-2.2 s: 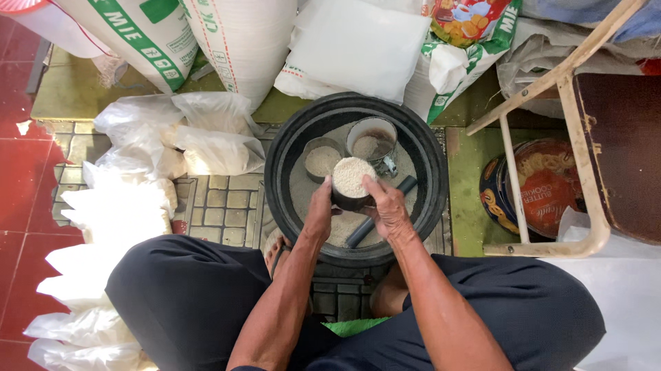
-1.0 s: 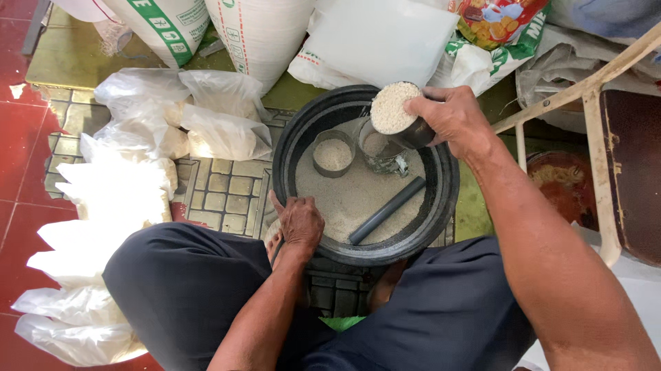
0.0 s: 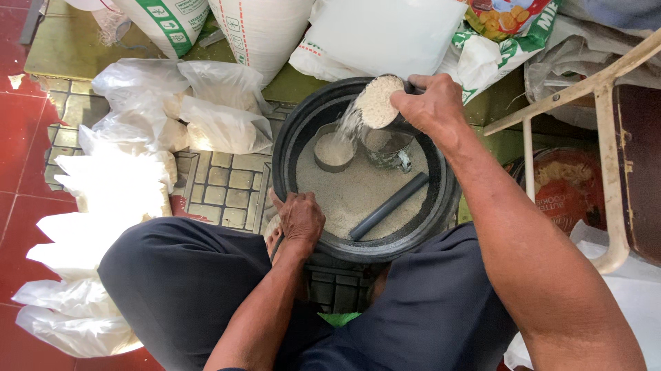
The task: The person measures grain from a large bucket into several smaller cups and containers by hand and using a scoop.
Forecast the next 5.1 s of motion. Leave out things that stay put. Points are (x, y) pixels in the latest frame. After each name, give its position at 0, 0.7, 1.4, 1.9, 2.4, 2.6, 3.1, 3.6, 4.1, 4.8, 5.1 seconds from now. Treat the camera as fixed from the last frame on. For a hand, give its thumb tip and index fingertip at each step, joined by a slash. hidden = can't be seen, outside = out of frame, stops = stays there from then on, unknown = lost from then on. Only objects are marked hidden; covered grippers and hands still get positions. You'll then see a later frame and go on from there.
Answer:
dark gray measuring cup: (390, 103) (386, 95) (395, 86) (393, 83) (387, 80) (393, 77) (393, 72) (383, 66) (394, 58) (379, 55) (387, 53)
right hand: (395, 95)/(408, 80) (389, 90)/(395, 79) (396, 78)/(412, 87) (387, 80)/(413, 78) (376, 75)/(401, 80) (381, 78)/(407, 77) (382, 79)/(402, 66) (366, 73)/(388, 61) (375, 70)/(400, 44) (357, 70)/(383, 49) (363, 64)/(391, 49)

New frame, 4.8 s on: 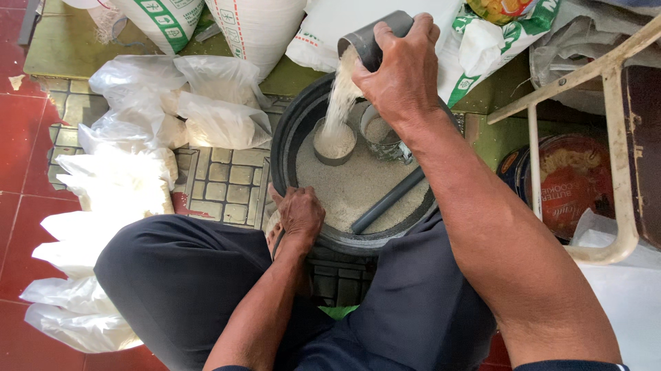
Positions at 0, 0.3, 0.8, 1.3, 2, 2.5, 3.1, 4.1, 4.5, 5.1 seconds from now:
dark gray measuring cup: (375, 41) (384, 39) (377, 36) (375, 36) (364, 37) (362, 40) (371, 43) (359, 40) (362, 45) (357, 47)
right hand: (353, 58)/(379, 35) (358, 52)/(388, 35) (352, 50)/(381, 29) (352, 52)/(379, 30) (340, 52)/(366, 25) (343, 64)/(364, 35) (353, 73)/(375, 41) (338, 65)/(361, 29) (346, 76)/(363, 43) (338, 82)/(360, 45)

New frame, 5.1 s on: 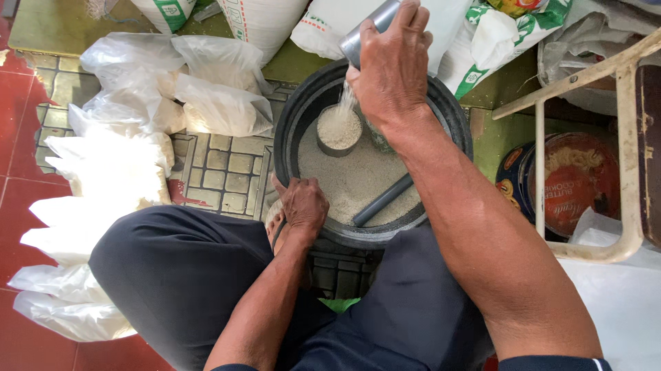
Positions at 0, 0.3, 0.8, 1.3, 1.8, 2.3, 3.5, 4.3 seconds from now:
dark gray measuring cup: (374, 33) (379, 29) (378, 32) (387, 29) (387, 65) (348, 180) (345, 189) (376, 197)
gray plastic pipe: (390, 194) (390, 194) (390, 194) (390, 194) (390, 194) (390, 194) (409, 181) (358, 133)
left hand: (313, 192)/(315, 192) (314, 191)/(315, 192) (313, 192)/(315, 193) (314, 196)/(316, 193) (312, 175)/(315, 168) (328, 171)/(333, 166) (334, 194)/(330, 197) (345, 187)/(345, 188)
right hand: (351, 69)/(377, 30) (362, 63)/(383, 31) (362, 66)/(380, 30) (367, 63)/(394, 17) (357, 85)/(401, 63) (358, 174)/(364, 172) (395, 188)/(412, 186) (348, 145)/(363, 137)

